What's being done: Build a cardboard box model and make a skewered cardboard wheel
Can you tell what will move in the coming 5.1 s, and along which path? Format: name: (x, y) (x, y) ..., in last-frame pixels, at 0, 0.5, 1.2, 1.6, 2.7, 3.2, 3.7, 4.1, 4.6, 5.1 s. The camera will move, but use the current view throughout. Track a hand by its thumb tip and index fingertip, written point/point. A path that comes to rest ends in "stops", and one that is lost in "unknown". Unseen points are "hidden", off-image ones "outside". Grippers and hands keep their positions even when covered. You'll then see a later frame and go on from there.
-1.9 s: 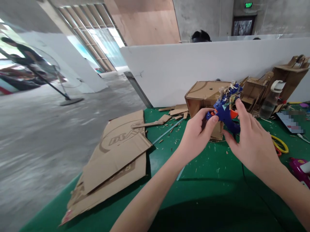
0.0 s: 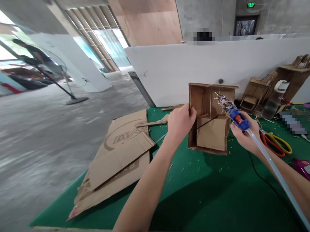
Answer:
blue hot glue gun with glue stick: (234, 114) (230, 119) (220, 115) (221, 116) (220, 113) (220, 113) (220, 113) (220, 113) (221, 114) (222, 116)
cardboard box model with inner box: (212, 119) (220, 138) (224, 140) (225, 140) (224, 140) (223, 140) (222, 140) (221, 141) (220, 141) (215, 137)
left hand: (192, 109)/(190, 114) (201, 115)/(196, 121) (203, 118)/(196, 123) (202, 118)/(197, 122) (201, 117)/(196, 123) (199, 116)/(195, 123) (199, 116)/(195, 123) (199, 117)/(195, 122) (199, 115)/(195, 122) (197, 113)/(192, 120)
right hand: (230, 125)/(230, 118) (234, 127)/(232, 115) (229, 123)/(230, 114) (230, 123)/(230, 111) (229, 120)/(233, 115) (228, 120)/(235, 118) (228, 120)/(233, 116) (227, 119)/(233, 116) (229, 120)/(233, 115) (232, 120)/(230, 113)

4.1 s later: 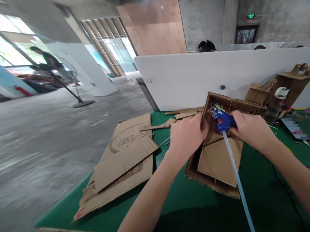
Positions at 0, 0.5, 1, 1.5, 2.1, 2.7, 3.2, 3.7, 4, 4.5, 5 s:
blue hot glue gun with glue stick: (222, 119) (223, 120) (224, 121) (235, 119) (240, 119) (247, 112) (253, 105) (253, 106) (253, 106) (255, 104) (258, 103)
cardboard box model with inner box: (223, 144) (223, 145) (218, 141) (209, 133) (207, 121) (206, 123) (210, 124) stops
left hand: (202, 122)/(199, 127) (202, 120)/(199, 127) (200, 118)/(196, 124) (192, 113)/(189, 120) (186, 110)/(185, 117) (183, 110)/(183, 117) (188, 111)/(186, 119) (189, 112)/(187, 119) (189, 112)/(188, 119) (189, 112)/(186, 119) (189, 112)/(184, 119)
right hand: (229, 124)/(234, 121) (231, 125)/(234, 120) (233, 125)/(232, 118) (231, 127)/(236, 125) (238, 126)/(239, 135) (244, 118)/(243, 128) (248, 110)/(247, 120) (247, 110)/(251, 124) (247, 110)/(249, 123) (249, 109)/(252, 123) (251, 108)/(250, 118)

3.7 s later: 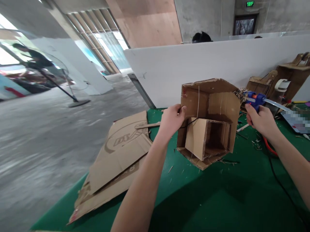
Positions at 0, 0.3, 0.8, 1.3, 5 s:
blue hot glue gun with glue stick: (253, 99) (253, 99) (255, 98) (258, 96) (245, 110)
cardboard box model with inner box: (209, 122) (209, 122) (208, 122) (208, 122) (197, 122)
left hand: (184, 108)/(183, 115) (184, 108)/(184, 115) (184, 108)/(182, 116) (184, 109)/(179, 116) (291, 173)/(290, 169)
right hand: (246, 105)/(250, 119) (246, 104)/(249, 118) (249, 103)/(251, 118) (250, 102)/(250, 113) (236, 115)/(235, 117)

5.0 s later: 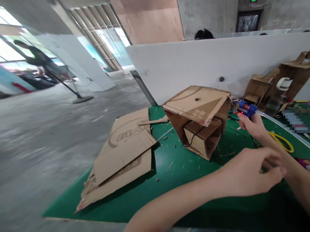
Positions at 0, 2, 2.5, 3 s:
blue hot glue gun with glue stick: (245, 108) (257, 105) (255, 103) (254, 103)
cardboard box model with inner box: (198, 119) hidden hidden (205, 108)
right hand: (235, 113)/(234, 115) (249, 110)/(248, 113) stops

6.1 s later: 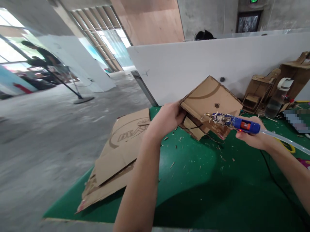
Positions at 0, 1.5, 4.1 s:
blue hot glue gun with glue stick: (237, 124) (233, 126) (258, 102)
cardboard box model with inner box: (211, 110) (210, 109) (199, 105)
left hand: (182, 115)/(187, 115) (183, 113)/(186, 114) (181, 106)/(180, 104)
right hand: (231, 135)/(234, 133) (226, 139)/(236, 137) (237, 117)/(242, 104)

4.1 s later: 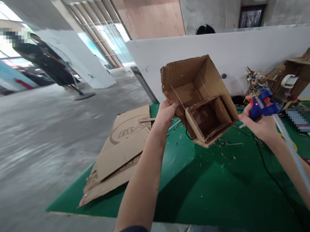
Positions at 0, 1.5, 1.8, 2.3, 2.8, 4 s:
blue hot glue gun with glue stick: (262, 99) (233, 123) (229, 128) (233, 132) (236, 117) (257, 106)
cardboard box model with inner box: (200, 101) (204, 108) (206, 110) (211, 110) (211, 108) (196, 95)
left hand: (181, 102)/(181, 101) (184, 103)/(180, 102) (184, 102)/(181, 101) (189, 102)/(187, 95) (193, 105)/(191, 100) (176, 98)/(176, 95)
right hand: (239, 114)/(245, 101) (225, 134)/(231, 120) (224, 137)/(227, 123) (226, 134)/(228, 127) (231, 123)/(235, 113) (244, 114)/(246, 111)

